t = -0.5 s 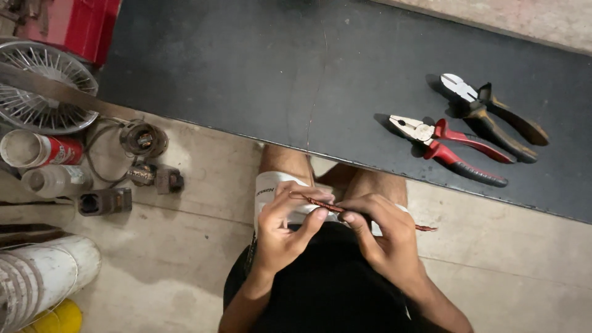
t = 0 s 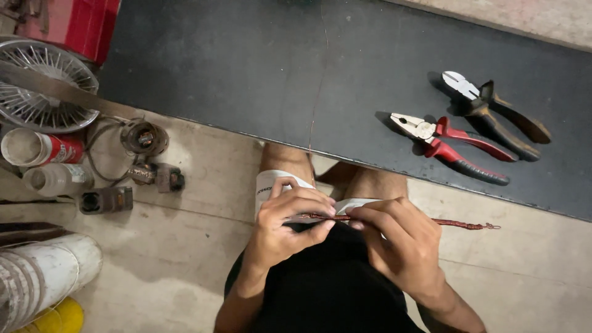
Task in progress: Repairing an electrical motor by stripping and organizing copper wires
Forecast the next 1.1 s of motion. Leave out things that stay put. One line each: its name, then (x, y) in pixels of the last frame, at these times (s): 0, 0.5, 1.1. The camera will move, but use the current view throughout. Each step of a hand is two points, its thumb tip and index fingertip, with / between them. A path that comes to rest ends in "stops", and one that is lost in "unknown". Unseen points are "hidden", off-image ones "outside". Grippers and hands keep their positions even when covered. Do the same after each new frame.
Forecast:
twisted copper wire bundle: (353, 218) (336, 221) (332, 208)
left hand: (333, 225)/(330, 216) (331, 220)/(331, 216) (325, 202)/(327, 199)
right hand: (357, 226)/(354, 212) (345, 220)/(337, 229) (333, 216)/(338, 204)

